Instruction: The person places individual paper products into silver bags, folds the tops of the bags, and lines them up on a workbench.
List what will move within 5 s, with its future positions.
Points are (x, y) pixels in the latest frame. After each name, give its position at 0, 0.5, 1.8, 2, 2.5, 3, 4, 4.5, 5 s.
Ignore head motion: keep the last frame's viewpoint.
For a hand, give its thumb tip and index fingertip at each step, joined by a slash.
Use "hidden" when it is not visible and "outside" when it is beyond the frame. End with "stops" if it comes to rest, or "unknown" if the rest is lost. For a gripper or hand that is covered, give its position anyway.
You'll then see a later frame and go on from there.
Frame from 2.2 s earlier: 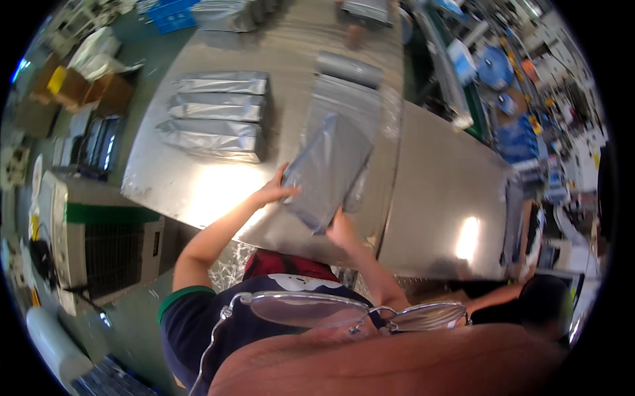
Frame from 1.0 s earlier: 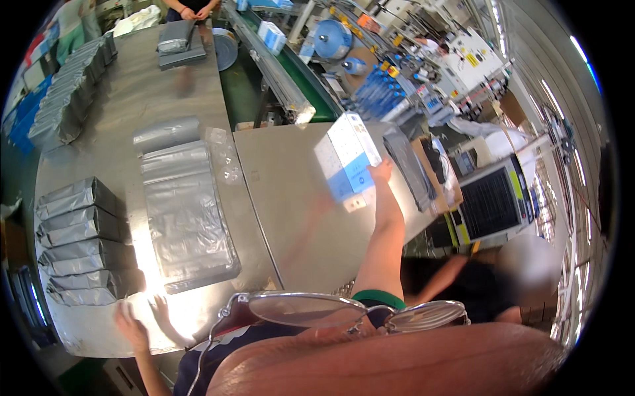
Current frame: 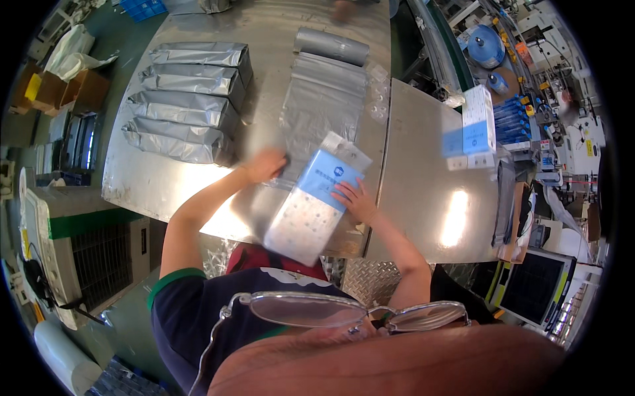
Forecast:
silver bag: (319, 119) (320, 122) (314, 154) (317, 151) (320, 151) (318, 149) (262, 185) (164, 176) (161, 174)
blue and white tissue pack: (316, 201) (295, 225) hidden hidden hidden hidden hidden hidden hidden
blue and white tissue pack: (479, 124) (479, 124) (479, 124) (479, 124) (479, 124) (479, 124) (470, 217) (372, 181) (302, 222)
left hand: (277, 172)/(283, 162) (293, 166)/(293, 162) (269, 221)/(270, 226) (271, 219)/(272, 224) (277, 222)/(277, 227) (267, 206)/(280, 202) (207, 223)/(207, 173) (133, 164)/(131, 146) (287, 168)/(292, 163)
right hand: (351, 203)/(339, 193) (325, 187)/(329, 172) (291, 228)/(294, 223) (284, 215)/(286, 214) (284, 218)/(284, 215) (348, 231)/(338, 218) (449, 195)/(460, 186) (418, 207)/(417, 191) (332, 185)/(332, 175)

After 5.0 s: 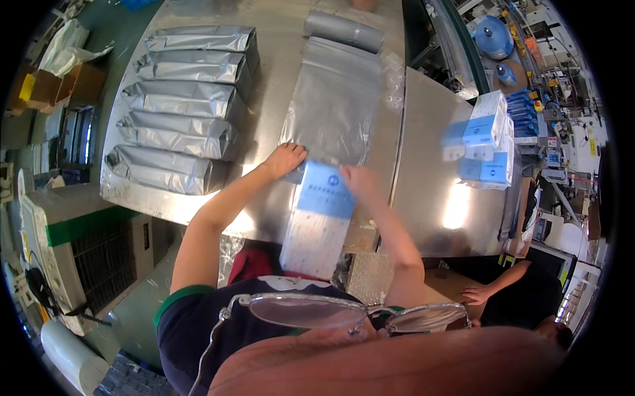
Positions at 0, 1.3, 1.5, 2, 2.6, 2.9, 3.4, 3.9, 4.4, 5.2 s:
filled silver bag: (174, 134) (174, 134) (174, 134) (174, 134) (174, 134) (174, 134) (174, 134) (155, 100) (152, 89) (152, 89)
filled silver bag: (201, 40) (201, 40) (201, 40) (201, 40) (201, 40) (201, 40) (201, 40) (179, 23) (179, 16) (179, 16)
filled silver bag: (192, 67) (192, 67) (192, 67) (192, 67) (192, 67) (192, 67) (192, 67) (169, 43) (168, 37) (168, 37)
filled silver bag: (182, 100) (182, 100) (182, 100) (182, 100) (182, 100) (182, 100) (182, 100) (160, 70) (157, 61) (157, 61)
silver bag: (162, 169) (162, 169) (162, 169) (162, 169) (162, 169) (162, 169) (162, 169) (148, 130) (142, 121) (142, 121)
silver bag: (330, 111) (324, 155) (324, 150) (329, 143) (326, 151) (240, 230) (158, 200) (137, 165) (136, 155) (136, 155)
left hand: (297, 157)/(302, 152) (277, 220)/(274, 223) (279, 219)/(279, 225) (280, 197)/(287, 192) (302, 167)/(290, 143) (199, 247)/(209, 209) (176, 205)/(176, 177) (150, 173)/(151, 145) (248, 195)/(247, 179) (271, 183)/(266, 168)
right hand: (344, 175)/(345, 165) (314, 233)/(318, 229) (290, 215)/(292, 215) (354, 222)/(347, 215) (338, 196)/(350, 171) (295, 228)/(291, 187) (256, 99)/(281, 77) (216, 41)/(233, 37) (385, 184)/(396, 177) (399, 202)/(413, 197)

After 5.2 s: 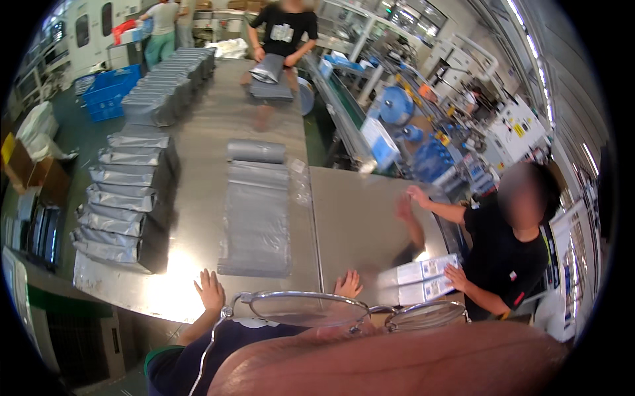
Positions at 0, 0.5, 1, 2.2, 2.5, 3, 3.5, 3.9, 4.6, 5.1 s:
silver bag: (256, 223) (256, 223) (256, 223) (256, 223) (256, 223) (252, 213) (255, 208) (257, 214) (251, 244) (250, 243)
blue and white tissue pack: hidden hidden hidden (399, 206) (369, 202) (267, 294) (257, 304) (262, 299) hidden hidden
left hand: (219, 285)/(213, 273) (222, 284)/(215, 271) (222, 284)/(214, 272) (184, 304)/(175, 301) (194, 264)/(191, 264) (232, 271)/(234, 263) (250, 249)/(246, 249) (232, 265)/(230, 261) (227, 312)/(230, 318) (216, 302)/(228, 293)

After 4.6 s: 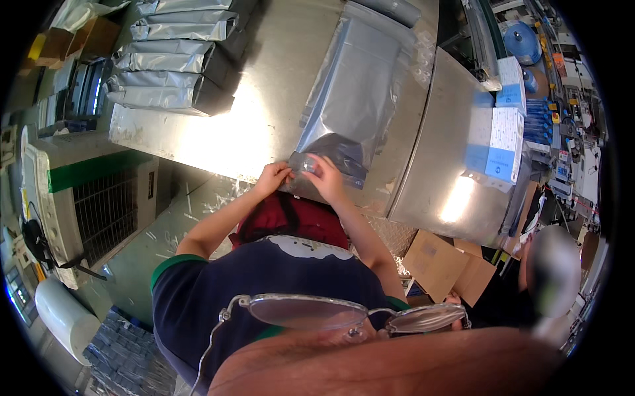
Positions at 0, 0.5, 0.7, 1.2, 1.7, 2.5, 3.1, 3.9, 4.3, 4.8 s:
silver bag: (352, 104) (351, 102) (351, 93) (350, 85) (356, 36) outside outside stops
blue and white tissue pack: hidden hidden hidden hidden hidden hidden hidden (503, 21) (503, 21) (507, 127)
left hand: (290, 169)/(290, 177) (282, 157)/(300, 150) (293, 145)/(306, 140) (312, 102)/(308, 89) (325, 32)/(309, 1) outside (263, 74)/(271, 55) (276, 111)/(270, 93) (274, 109)/(269, 92) (264, 117)/(258, 100)
right hand: (306, 171)/(311, 163) (373, 217)/(371, 197) (367, 177)/(358, 165) (360, 131)/(375, 109) (345, 71)/(351, 55) (478, 154)/(491, 154) (411, 139)/(424, 131) (401, 143)/(415, 135) (399, 142)/(413, 134) (491, 127)/(511, 132)

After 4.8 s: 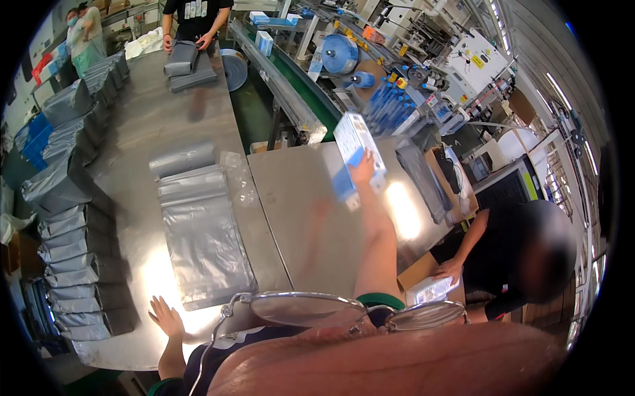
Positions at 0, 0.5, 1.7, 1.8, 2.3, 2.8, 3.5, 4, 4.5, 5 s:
silver bag: (205, 243) (205, 243) (204, 223) (207, 225) (224, 251) (226, 259) (214, 250) (210, 257) (216, 264) (63, 192)
blue and white tissue pack: (359, 150) (343, 172) (236, 321) (236, 320) hidden hidden hidden hidden hidden hidden
blue and white tissue pack: hidden (343, 203) (343, 203) (343, 203) (343, 203) (343, 203) (343, 203) (343, 203) (343, 203) (221, 284)
left hand: (173, 308)/(160, 297) (162, 303)/(158, 300) (203, 272)/(201, 269) (197, 281)/(193, 279) (212, 322)/(210, 318) (216, 335)/(218, 336) (195, 303)/(195, 303) (191, 275)/(197, 275) (222, 287)/(205, 244) (45, 200)/(52, 170)
right hand: (349, 164)/(367, 148) (356, 180)/(369, 161) (239, 257)/(241, 238) (249, 265)/(251, 252) (275, 309)/(279, 306) (214, 333)/(215, 329) (276, 295)/(274, 290) (251, 290)/(244, 266) (388, 205)/(399, 185) (283, 267)/(267, 265)

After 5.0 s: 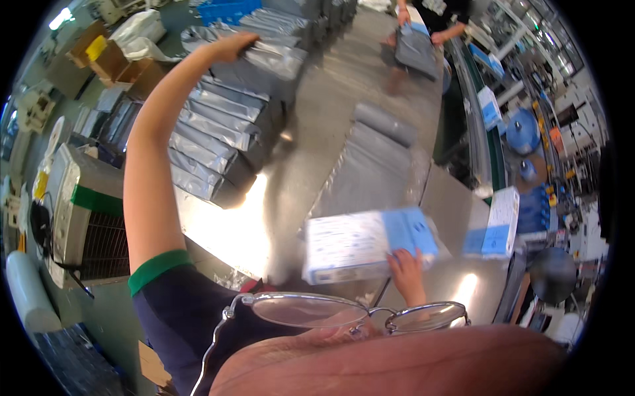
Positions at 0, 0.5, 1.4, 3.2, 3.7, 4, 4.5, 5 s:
silver bag: (365, 180) (362, 186) (360, 192) (350, 203) (344, 216) (338, 217) (250, 90) (224, 88)
blue and white tissue pack: (369, 244) (327, 264) (322, 272) hidden hidden hidden hidden hidden
blue and white tissue pack: hidden (497, 234) (497, 234) (497, 234) (491, 245) (490, 238) (382, 236) (324, 260)
left hand: (235, 53)/(262, 38) (314, 231)/(321, 224) (312, 231)/(309, 228) (310, 217)/(307, 213) (321, 211)/(311, 201) (325, 225)/(311, 211) (208, 78)/(224, 54) (311, 232)/(317, 227)
right hand: (395, 266)/(390, 255) (367, 234)/(371, 222) (363, 251)/(365, 249) (355, 252)/(363, 244) (484, 242)/(501, 248) (481, 230)/(496, 232) (410, 292)/(424, 274) (378, 240)/(382, 228)

